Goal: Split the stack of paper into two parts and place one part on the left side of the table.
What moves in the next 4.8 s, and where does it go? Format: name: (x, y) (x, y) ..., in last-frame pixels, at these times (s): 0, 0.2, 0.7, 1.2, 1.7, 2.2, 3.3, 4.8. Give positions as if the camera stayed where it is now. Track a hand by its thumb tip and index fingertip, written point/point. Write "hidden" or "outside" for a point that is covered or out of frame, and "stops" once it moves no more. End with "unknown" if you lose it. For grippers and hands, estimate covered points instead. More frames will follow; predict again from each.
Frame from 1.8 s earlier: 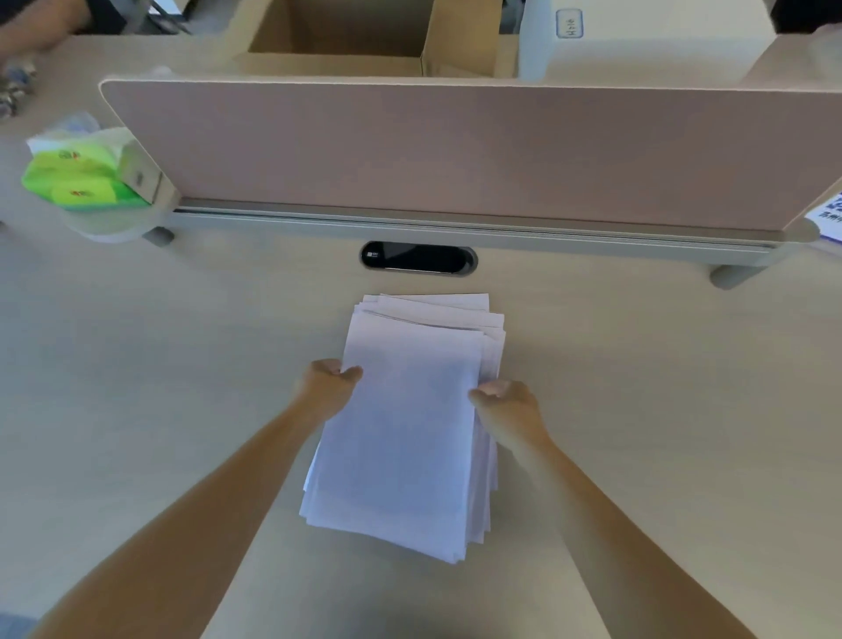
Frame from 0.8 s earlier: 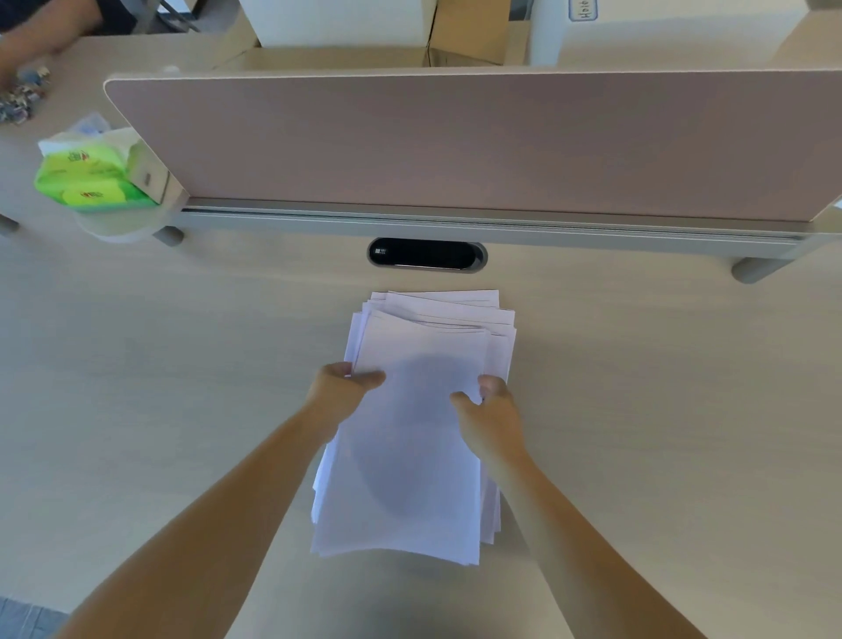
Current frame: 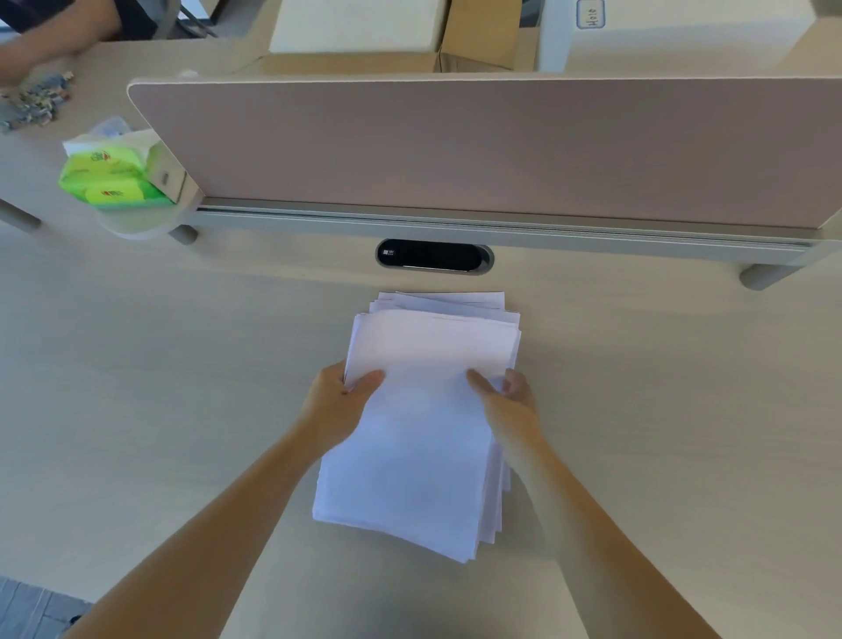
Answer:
sheaf of white paper: (418, 424) (415, 378) (267, 358) (136, 444) (110, 483) (70, 512) outside outside
left hand: (381, 372)/(360, 399) (367, 342)/(373, 345) (216, 360)/(203, 353) (103, 468)/(91, 446) (33, 503)/(68, 465) outside/(28, 469) outside outside
right hand: (468, 369)/(483, 375) (469, 360)/(459, 348) (328, 367)/(321, 378) (202, 434)/(204, 430) (159, 481)/(171, 460) (132, 505)/(136, 490) (84, 487)/(140, 520) outside

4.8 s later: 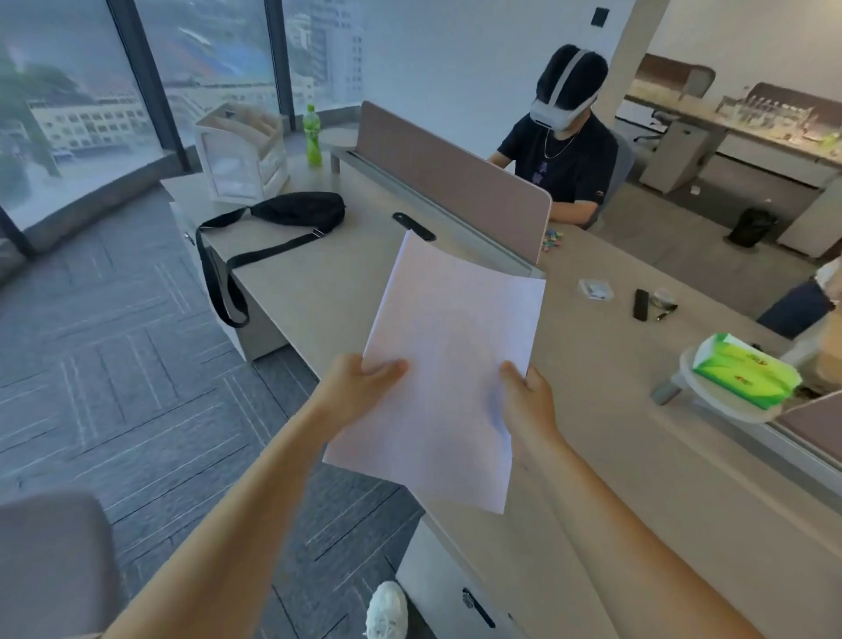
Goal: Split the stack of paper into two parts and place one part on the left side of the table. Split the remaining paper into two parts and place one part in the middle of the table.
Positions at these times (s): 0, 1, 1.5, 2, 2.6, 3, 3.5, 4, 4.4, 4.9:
sheaf of white paper: (445, 369) (376, 233) (365, 239) (369, 240) (373, 241) (373, 241) hidden hidden hidden hidden
left hand: (404, 361)/(397, 389) (336, 219)/(349, 227) (338, 232)/(342, 234) (343, 233)/(345, 239) (345, 221)/(347, 236) (429, 251)/(439, 257) (641, 356)/(619, 355) outside/(836, 546) outside outside
right hand: (506, 363)/(498, 357) (410, 246)/(403, 247) (402, 245)/(396, 247) (409, 251)/(402, 253) (420, 253)/(418, 258) (510, 264)/(503, 270) (774, 473)/(778, 491) outside outside outside

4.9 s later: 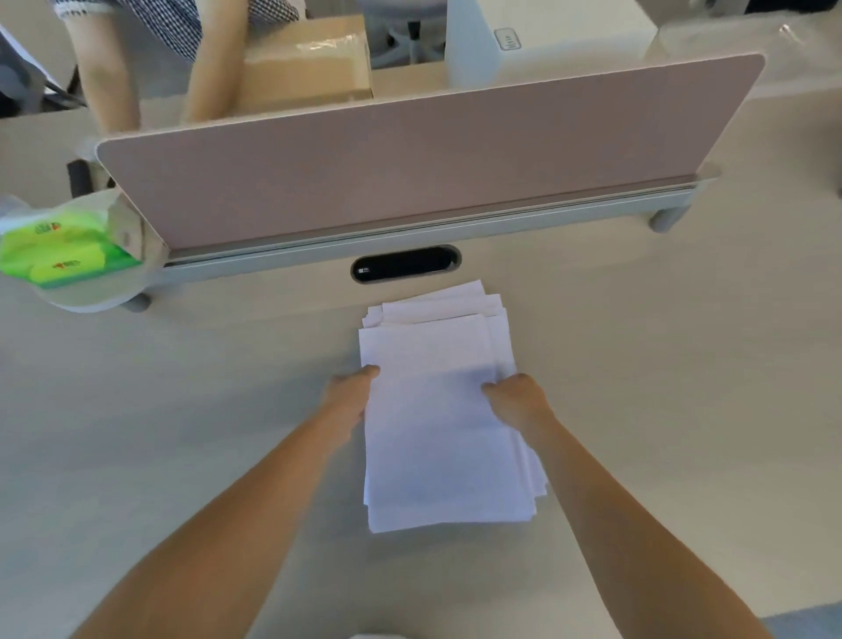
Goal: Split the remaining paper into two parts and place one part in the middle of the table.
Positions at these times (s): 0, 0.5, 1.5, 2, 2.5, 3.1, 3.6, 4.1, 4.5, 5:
sheaf of white paper: (438, 422) (420, 430) (432, 421) (457, 423) (456, 423) (454, 421) (454, 398) (182, 494) (168, 571) (456, 420)
left hand: (380, 365)/(372, 380) (373, 377)/(372, 387) (388, 394)/(387, 395) (426, 383)/(418, 393) (420, 385)/(414, 397) (426, 375)/(384, 364) (412, 375)/(421, 386) (114, 528)/(104, 497) (115, 550)/(98, 555) (403, 411)/(402, 421)
right hand: (489, 387)/(495, 403) (466, 397)/(460, 394) (478, 397)/(498, 383) (481, 395)/(511, 382) (483, 397)/(517, 383) (483, 398)/(520, 383) (509, 362)/(500, 360) (257, 496)/(250, 490) (233, 534)/(231, 551) (488, 379)/(484, 391)

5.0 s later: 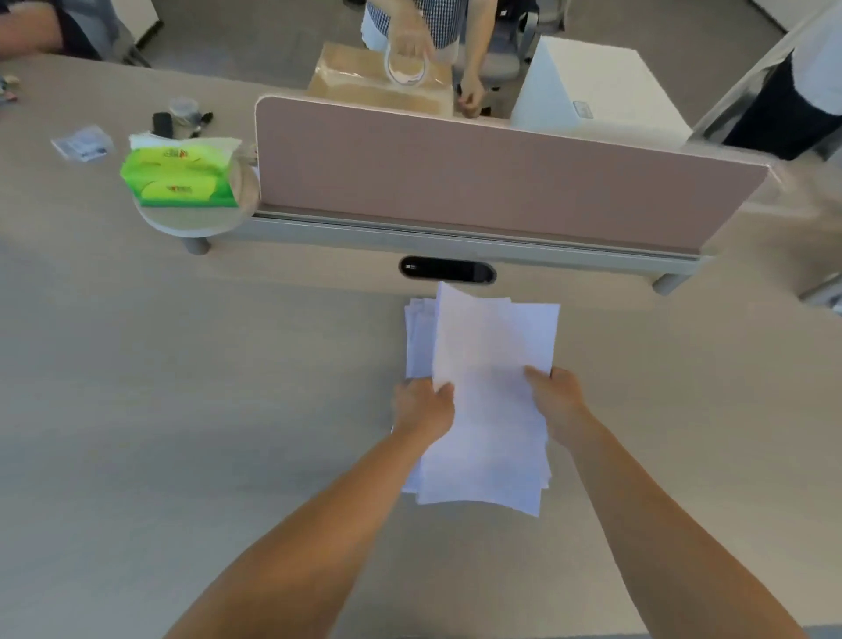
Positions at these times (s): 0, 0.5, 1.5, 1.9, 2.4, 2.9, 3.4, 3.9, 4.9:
sheaf of white paper: (489, 399) (486, 402) (451, 322) (336, 355) (244, 387) (197, 390) (207, 403) (217, 402) (229, 393)
left hand: (446, 381)/(437, 394) (449, 388)/(439, 394) (402, 318)/(408, 327) (292, 369)/(277, 323) (188, 383)/(180, 350) (152, 381)/(136, 370) (148, 407)/(150, 365) (154, 414)/(163, 368) (142, 405)/(133, 403)
right hand: (522, 369)/(516, 379) (514, 375)/(522, 375) (494, 308)/(479, 300) (378, 358)/(377, 357) (283, 377)/(285, 368) (248, 385)/(251, 378) (254, 395)/(264, 373) (263, 398)/(273, 371) (313, 383)/(310, 383)

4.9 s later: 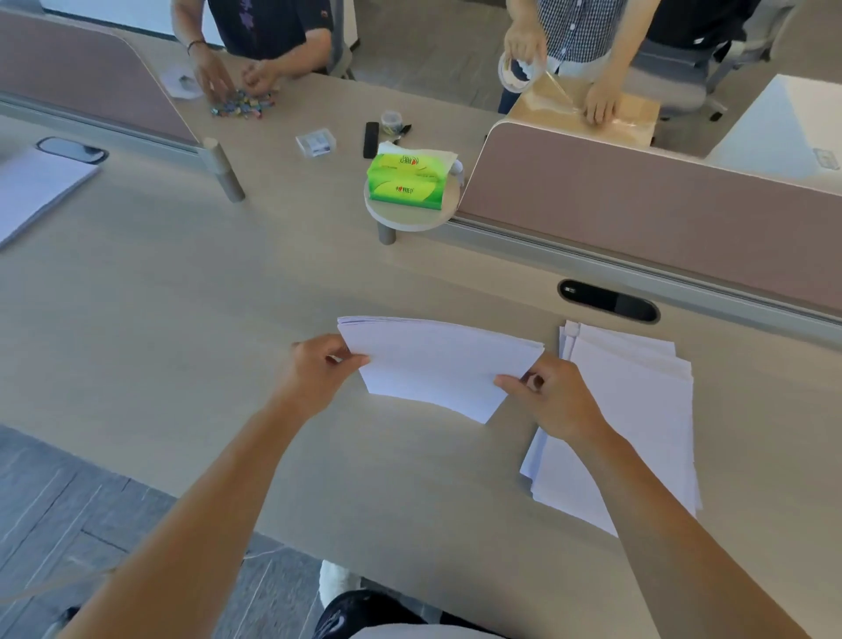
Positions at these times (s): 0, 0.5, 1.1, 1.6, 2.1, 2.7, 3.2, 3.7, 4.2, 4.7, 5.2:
sheaf of white paper: (434, 365) (406, 347) (282, 311) (277, 355) (214, 351) (158, 347) (158, 206) (208, 214) (225, 286) (232, 285) (236, 261)
left hand: (365, 357)/(363, 354) (325, 344)/(308, 356) (153, 319)/(179, 342) (142, 330)/(177, 361) (81, 326)/(64, 357) (32, 302)/(60, 327) (34, 214)/(53, 226) (115, 221)/(123, 238) (162, 247)/(167, 263) (169, 245)/(165, 264) (144, 240)/(148, 250)
right hand: (501, 376)/(510, 375) (472, 340)/(517, 359) (327, 292)/(325, 293) (312, 306)/(296, 292) (231, 321)/(231, 347) (149, 315)/(140, 334) (146, 223)/(134, 241) (202, 241)/(188, 252) (236, 274)/(228, 290) (238, 268)/(257, 291) (221, 255)/(215, 280)

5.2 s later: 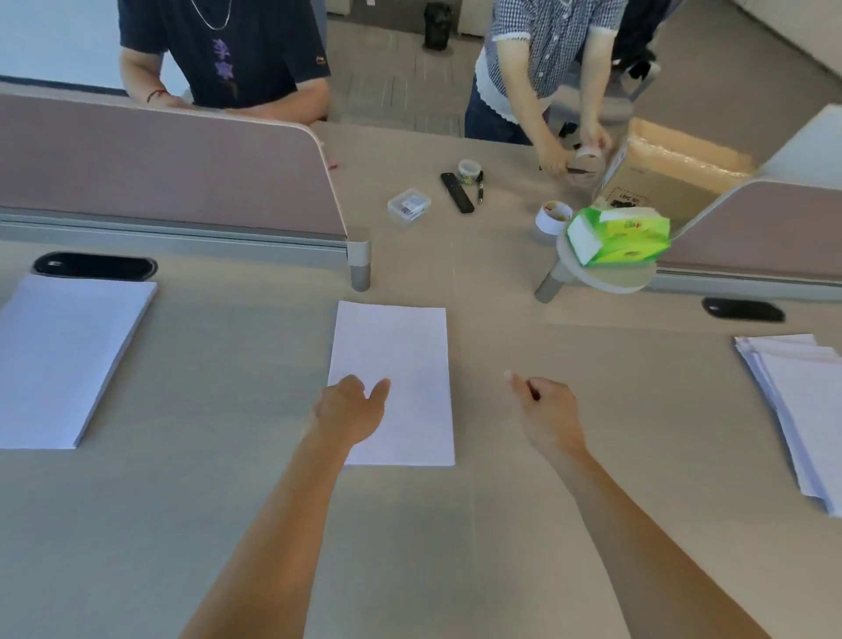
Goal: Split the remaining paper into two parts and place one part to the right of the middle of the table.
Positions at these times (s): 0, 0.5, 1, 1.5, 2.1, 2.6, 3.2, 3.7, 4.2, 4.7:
sheaf of white paper: (809, 415) (809, 415) (809, 415) (809, 415) (805, 438) stops
left hand: (382, 378)/(356, 386) (777, 522)/(720, 527) outside outside (831, 398)/(787, 411) (826, 402)/(832, 420) outside/(831, 428) outside/(825, 426) outside/(831, 425) (830, 407)/(803, 421)
right hand: (510, 374)/(535, 409) outside outside outside outside outside outside outside outside outside

